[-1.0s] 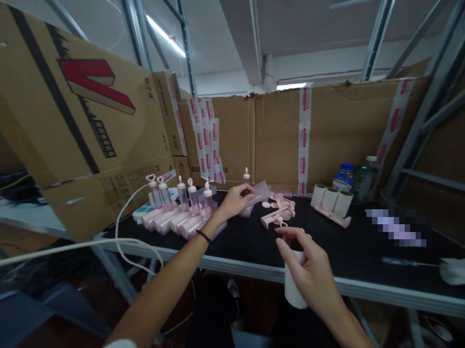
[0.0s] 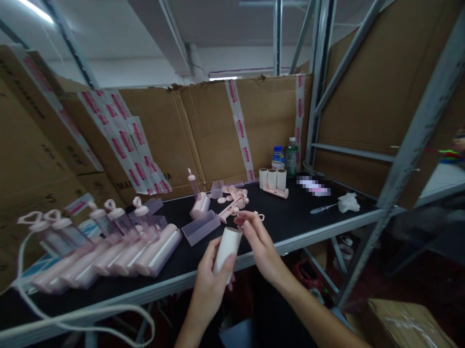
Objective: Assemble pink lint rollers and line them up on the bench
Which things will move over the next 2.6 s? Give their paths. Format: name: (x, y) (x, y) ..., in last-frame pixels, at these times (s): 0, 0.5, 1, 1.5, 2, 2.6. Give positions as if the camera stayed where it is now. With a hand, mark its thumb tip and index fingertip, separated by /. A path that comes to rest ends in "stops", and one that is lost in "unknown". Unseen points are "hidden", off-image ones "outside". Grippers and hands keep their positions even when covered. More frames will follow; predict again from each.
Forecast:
white lint paper roll: (227, 251) (215, 259) (220, 259) (217, 267) (213, 268) (203, 256)
round pink end cap: (253, 221) (254, 223) (221, 234) (222, 241) (215, 236) hidden
left hand: (235, 253)/(228, 239) (221, 253)/(220, 244) (226, 259)/(227, 246) (228, 264)/(229, 238) (217, 256)/(217, 230) (206, 246)/(198, 230)
right hand: (246, 224)/(240, 218) (255, 223)/(255, 224) (238, 246)/(217, 238) (228, 243)/(221, 242) (227, 254)/(213, 236) (232, 194)/(235, 191)

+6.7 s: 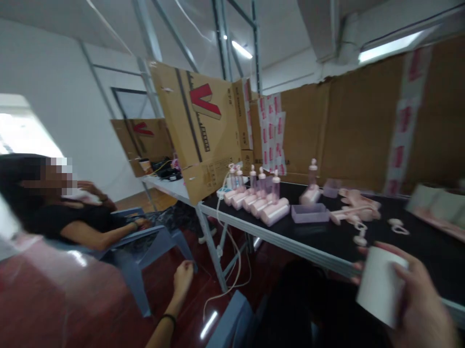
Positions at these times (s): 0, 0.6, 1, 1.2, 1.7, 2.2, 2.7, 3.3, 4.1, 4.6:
white lint paper roll: hidden (325, 230) (298, 207) (299, 207) (293, 205) (299, 209) (301, 211) (319, 241) (300, 215) (296, 215)
round pink end cap: hidden hidden hidden hidden (331, 175) (327, 212) (323, 218) (314, 262) hidden hidden
pink roller housing: (347, 215) (347, 215) (347, 215) (347, 215) (347, 215) (347, 215) (347, 215) (347, 215) (347, 215) (343, 205)
left hand: (195, 248)/(194, 248) (335, 232)/(324, 207) (300, 198)/(290, 194) (300, 200)/(290, 194) (293, 200)/(286, 194) (302, 204)/(288, 201) (303, 205)/(298, 206) (327, 234)/(324, 211) (304, 204)/(303, 205) (295, 203)/(301, 207)

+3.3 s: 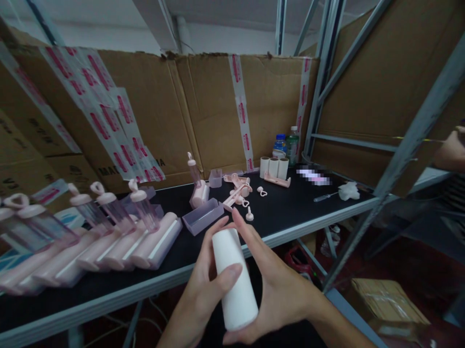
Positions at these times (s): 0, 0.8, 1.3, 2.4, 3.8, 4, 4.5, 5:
white lint paper roll: (235, 278) (199, 246) (194, 251) (224, 257) (248, 273) (252, 274) (241, 265) (237, 267)
pink roller housing: (233, 198) (233, 198) (234, 201) (238, 246) (266, 281) (269, 277) (255, 270) (254, 265)
left hand: (239, 261)/(223, 224) (199, 228)/(199, 228) (186, 235)/(197, 233) (214, 248)/(213, 239) (261, 261)/(243, 231) (264, 266)/(246, 230) (253, 257)/(230, 214) (248, 259)/(227, 223)
right hand: (227, 344)/(237, 211) (241, 218)/(239, 208) (238, 200)/(233, 197) (245, 234)/(244, 252) (263, 225)/(256, 241) (261, 226)/(257, 244) (254, 225)/(242, 220) (257, 224)/(240, 214)

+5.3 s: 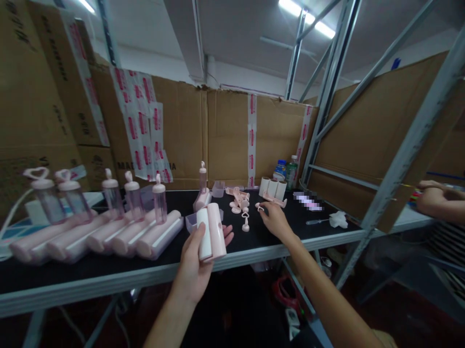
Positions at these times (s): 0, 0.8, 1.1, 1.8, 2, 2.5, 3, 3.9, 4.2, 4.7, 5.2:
white lint paper roll: (204, 235) (205, 244) (203, 245) (199, 251) (200, 250) (199, 255) (203, 256) hidden hidden (222, 321) (219, 331)
pink roller housing: (217, 231) (217, 242) (215, 243) (214, 248) (215, 247) (216, 252) (219, 254) (237, 311) (229, 304) (232, 309) (231, 318)
translucent purple handle: (234, 190) (234, 190) (233, 191) (237, 239) (239, 244) (241, 249) (244, 251) (247, 257) (218, 242) (230, 243) (227, 246)
left hand: (208, 226)/(213, 221) (207, 228)/(216, 226) (204, 229)/(214, 226) (210, 234)/(209, 225) (211, 234)/(209, 224) (216, 238)/(209, 226) (218, 238)/(214, 226) (254, 269)/(254, 252) (234, 244)/(230, 250) (239, 248)/(236, 256) (238, 250)/(235, 259)
right hand: (262, 209)/(257, 206) (235, 185)/(237, 182) (235, 183)/(237, 180) (259, 236)/(256, 226) (259, 240)/(257, 231) (260, 247)/(257, 237) (259, 251)/(256, 241) (243, 246)/(252, 256) (242, 221)/(248, 223) (232, 214)/(236, 224) (231, 217)/(236, 232)

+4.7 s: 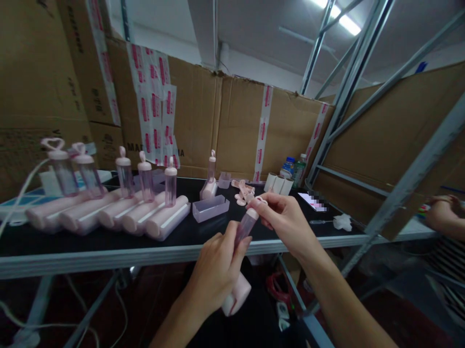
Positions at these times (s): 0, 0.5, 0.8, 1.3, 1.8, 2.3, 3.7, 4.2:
white lint paper roll: (230, 302) (228, 311) (224, 322) (228, 194) (221, 197) (219, 204) (229, 218) (201, 156)
translucent purple roller cover: (211, 208) (211, 208) (211, 208) (211, 208) (211, 208) (211, 208) (225, 224) (198, 162)
pink roller housing: (240, 292) (239, 300) (238, 310) (231, 184) (224, 188) (222, 194) (225, 212) (193, 151)
translucent purple handle: (245, 228) (244, 230) (246, 234) (221, 161) (216, 168) (211, 172) (230, 192) (193, 126)
pink heart-loop handle cap: (254, 210) (251, 213) (256, 215) (220, 141) (214, 153) (210, 157) (233, 171) (190, 101)
left hand: (249, 236)/(245, 243) (248, 237)/(244, 246) (253, 240)/(250, 248) (227, 165)/(221, 158) (221, 173)/(215, 168) (218, 177)/(212, 172) (222, 214)/(224, 204) (76, 224)/(76, 218)
right hand: (248, 201)/(249, 212) (247, 203)/(250, 219) (253, 206)/(250, 221) (290, 170)/(279, 168) (289, 192)/(279, 190) (283, 196)/(275, 195) (225, 186)/(229, 188) (189, 119)/(191, 112)

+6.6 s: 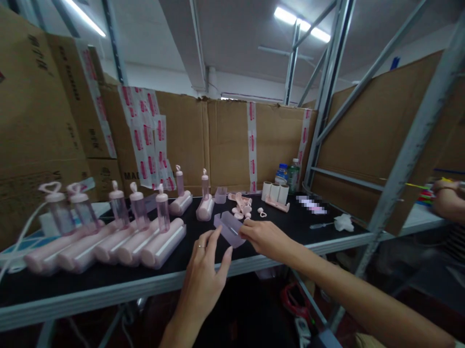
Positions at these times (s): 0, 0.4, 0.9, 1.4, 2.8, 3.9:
white lint paper roll: (283, 194) (278, 191) (285, 189) (230, 254) (199, 239) (202, 237)
left hand: (227, 248)/(224, 229) (231, 250)/(230, 235) (220, 246)/(219, 228) (244, 255)/(234, 241) (211, 240)/(198, 231) (213, 238)/(198, 228)
right hand: (248, 237)/(242, 239) (276, 191)/(272, 188) (290, 180)/(290, 182) (243, 227)/(240, 228) (251, 222)/(254, 222) (261, 260)/(251, 239)

